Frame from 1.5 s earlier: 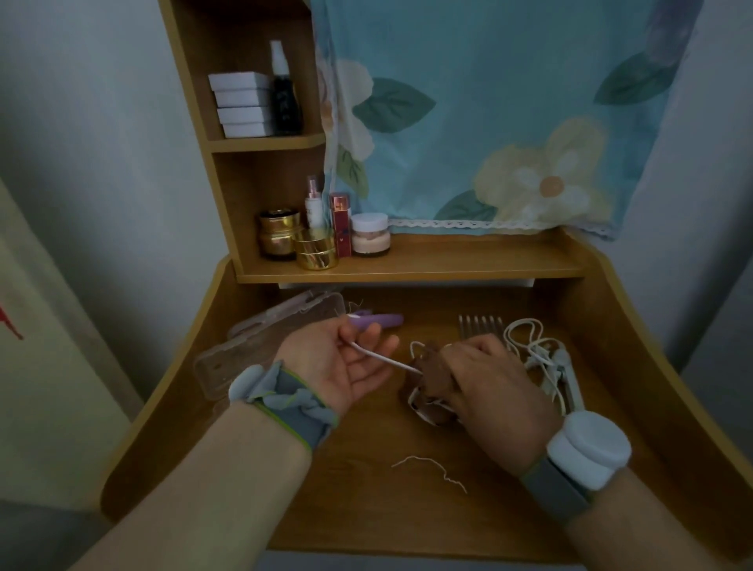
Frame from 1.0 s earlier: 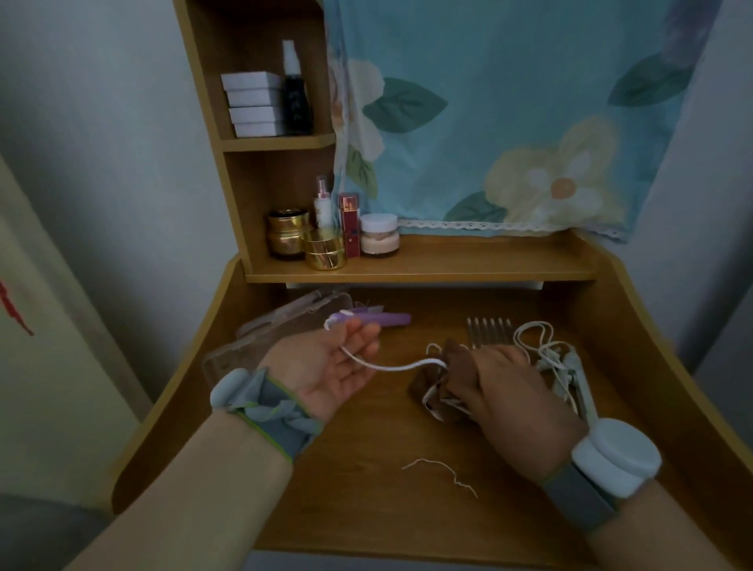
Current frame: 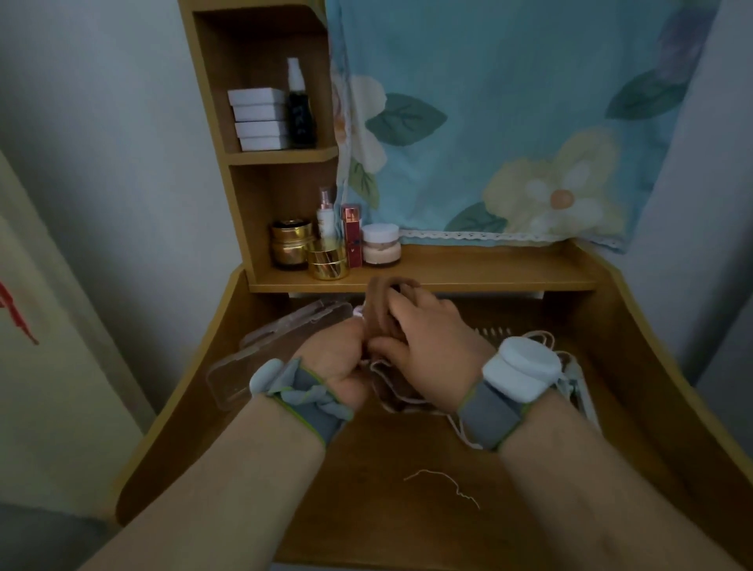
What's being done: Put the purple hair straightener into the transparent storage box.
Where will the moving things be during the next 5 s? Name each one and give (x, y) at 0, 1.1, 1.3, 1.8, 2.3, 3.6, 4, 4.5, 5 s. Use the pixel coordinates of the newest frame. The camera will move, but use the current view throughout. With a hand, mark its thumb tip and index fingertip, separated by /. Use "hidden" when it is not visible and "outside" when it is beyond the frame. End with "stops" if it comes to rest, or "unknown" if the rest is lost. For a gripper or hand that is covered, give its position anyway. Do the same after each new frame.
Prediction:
purple hair straightener with white cord: (359, 312) (385, 320) (394, 326) (373, 327) (384, 328) (368, 331) (391, 317) (362, 330) (365, 330)
brown cloth with white trim: (389, 330) (425, 346) (426, 342) (449, 343) (426, 334) (447, 351) (438, 337) (448, 344) (435, 337)
left hand: (383, 327)/(403, 326) (378, 303)/(406, 312) (354, 294)/(381, 301) (289, 276)/(319, 278) (349, 276)/(376, 284) (289, 260)/(315, 257) (364, 257)/(389, 262) (299, 272)/(327, 279) (310, 247)/(333, 249)
right hand: (364, 330)/(369, 289) (429, 364)/(416, 322) (432, 357)/(413, 321) (455, 356)/(437, 321) (431, 335)/(410, 308) (449, 356)/(433, 322) (440, 332)/(427, 314) (452, 352)/(439, 322) (441, 342)/(423, 315)

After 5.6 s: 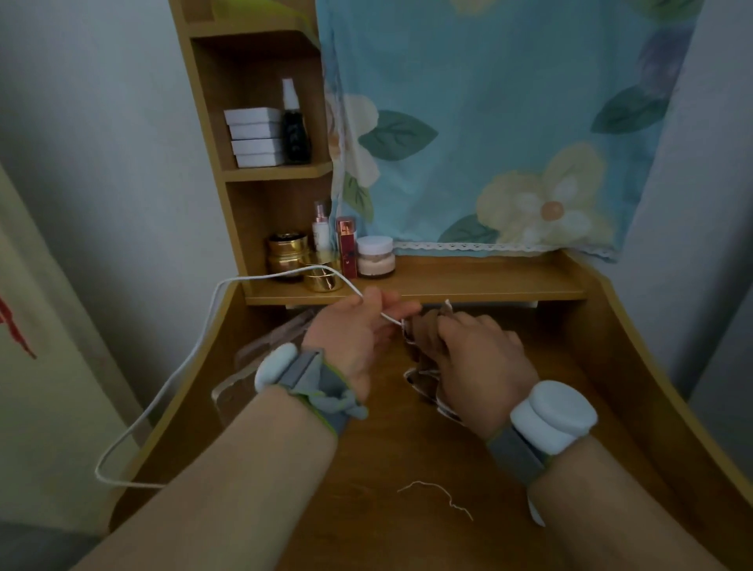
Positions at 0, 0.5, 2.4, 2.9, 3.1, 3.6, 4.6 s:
purple hair straightener with white cord: (388, 318) (361, 339) (360, 348) (389, 336) (367, 339) (381, 329) (377, 331)
brown cloth with white trim: (428, 347) (443, 356) (465, 385) (402, 364) (397, 358) (434, 391) (424, 350)
left hand: (380, 290)/(403, 302) (310, 276)/(336, 278) (253, 288)/(260, 283) (352, 275)/(347, 302) (306, 264)/(316, 269) (352, 317)/(374, 344) (419, 371)/(439, 365)
right hand: (429, 348)/(417, 323) (446, 367)/(434, 330) (469, 365)/(470, 338) (361, 388)/(362, 328) (381, 348)/(378, 311) (408, 324)/(418, 356) (404, 319)/(415, 299)

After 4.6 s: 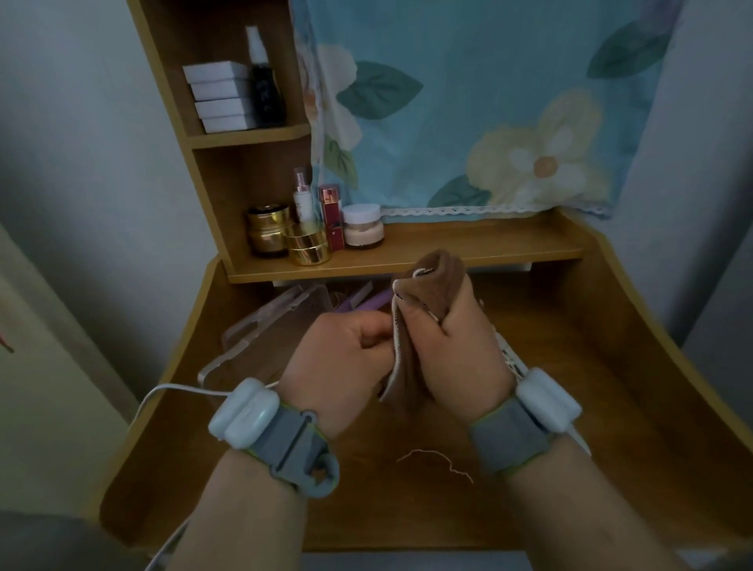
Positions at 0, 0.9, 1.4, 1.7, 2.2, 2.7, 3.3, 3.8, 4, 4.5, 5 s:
purple hair straightener with white cord: (367, 300) (377, 300) (365, 298) (397, 288) (351, 301) (350, 298) (391, 296) (394, 305) (389, 304) (398, 321) (381, 296)
brown cloth with white trim: (418, 318) (425, 354) (423, 327) (421, 326) (418, 323) (433, 329) (441, 335) (440, 334) (424, 350) (433, 373) (429, 368)
left hand: (413, 339)/(434, 332) (405, 320)/(414, 341) (395, 303)/(406, 348) (386, 289)/(399, 336) (382, 318)/(397, 358) (385, 299)/(381, 350) (388, 304)/(407, 307) (372, 310)/(398, 304) (368, 308)/(393, 306) (377, 311)/(401, 309) (360, 294)/(369, 276)
right hand: (395, 287)/(406, 265) (425, 288)/(410, 286) (394, 281)/(419, 256) unknown

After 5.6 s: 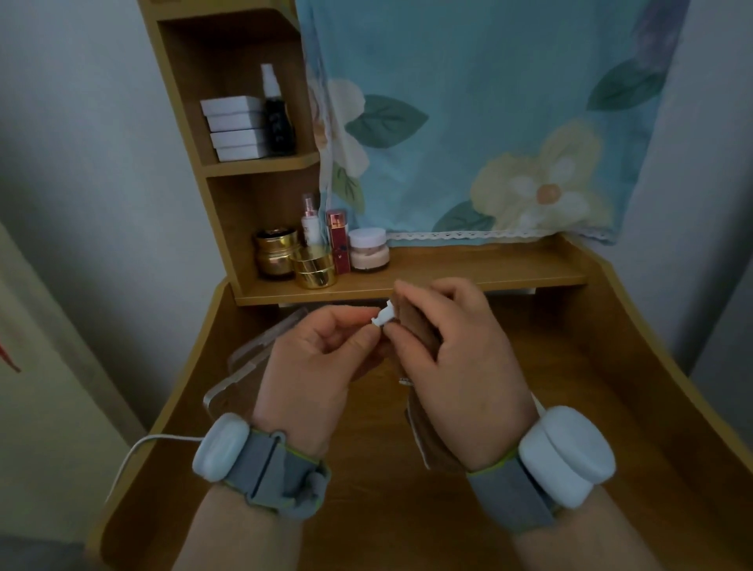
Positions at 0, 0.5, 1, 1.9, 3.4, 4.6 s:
purple hair straightener with white cord: (384, 314) (382, 317) (378, 310) (390, 329) (356, 341) (364, 347)
brown cloth with white trim: (421, 371) (423, 354) (423, 378) (448, 399) (541, 393) (587, 396)
left hand: (376, 329)/(387, 311) (384, 328)/(395, 316) (383, 330)/(382, 310) (387, 333)/(396, 323) (381, 386)/(380, 356) (338, 365)/(335, 380)
right hand: (384, 316)/(388, 267) (395, 311)/(384, 298) (401, 294)/(410, 284) (378, 363)/(405, 330) (487, 313)/(517, 279) (386, 397)/(377, 386)

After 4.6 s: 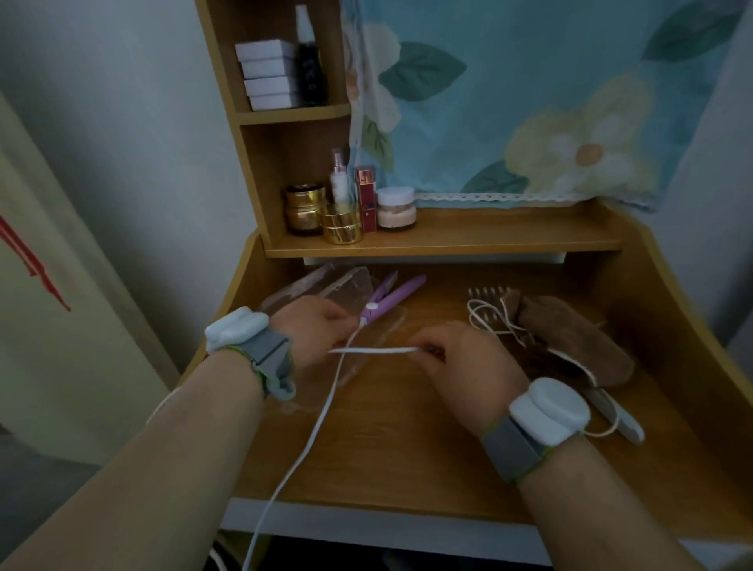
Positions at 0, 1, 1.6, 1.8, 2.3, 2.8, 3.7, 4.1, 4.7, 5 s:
purple hair straightener with white cord: (388, 299) (396, 290) (423, 281) (422, 282) (417, 283) (422, 281) (410, 279) (418, 278) stops
left hand: (363, 314)/(359, 330) (332, 252)/(346, 283) (408, 284)/(424, 295) (407, 266)/(424, 265) (376, 284)/(360, 263) (407, 262)/(417, 240) (400, 267)/(434, 289) (363, 260)/(390, 271) (305, 229)/(336, 224) (340, 270)/(367, 282)
right hand: (409, 346)/(400, 337) (403, 327)/(404, 354) (448, 312)/(445, 293) (448, 299)/(440, 291) (470, 276)/(456, 296) (444, 309)/(421, 309) (399, 310)/(392, 330) (393, 328)/(402, 331) (399, 349)/(405, 349) (431, 319)/(428, 299)

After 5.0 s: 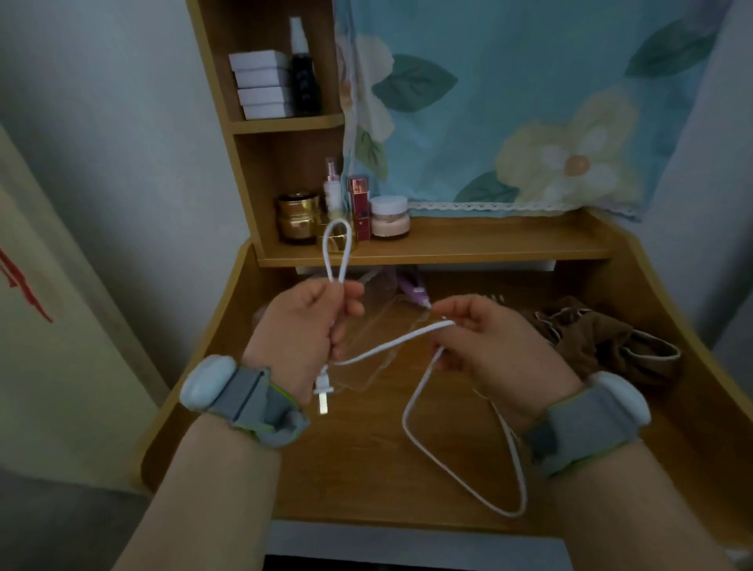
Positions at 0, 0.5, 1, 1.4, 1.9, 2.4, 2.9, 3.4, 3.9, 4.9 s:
purple hair straightener with white cord: (413, 288) (414, 292) (413, 290) (412, 290) (412, 291) (411, 290) (415, 288) (419, 286) (415, 302) (420, 319)
left hand: (336, 281)/(363, 293) (374, 307)/(394, 326) (347, 296)/(357, 317) (393, 323)/(407, 351) (335, 283)/(352, 294) (347, 311)/(362, 329) (416, 323)/(432, 362) (414, 312)/(430, 327) (347, 302)/(370, 320) (396, 359)/(407, 377)
right hand: (428, 329)/(424, 309) (438, 307)/(431, 303) (368, 379)/(357, 315) (399, 316)/(402, 303) (359, 387)/(367, 363) (404, 334)/(401, 321) (453, 296)/(449, 300) (432, 288)/(418, 292) (418, 339)/(419, 361) (392, 387)/(381, 391)

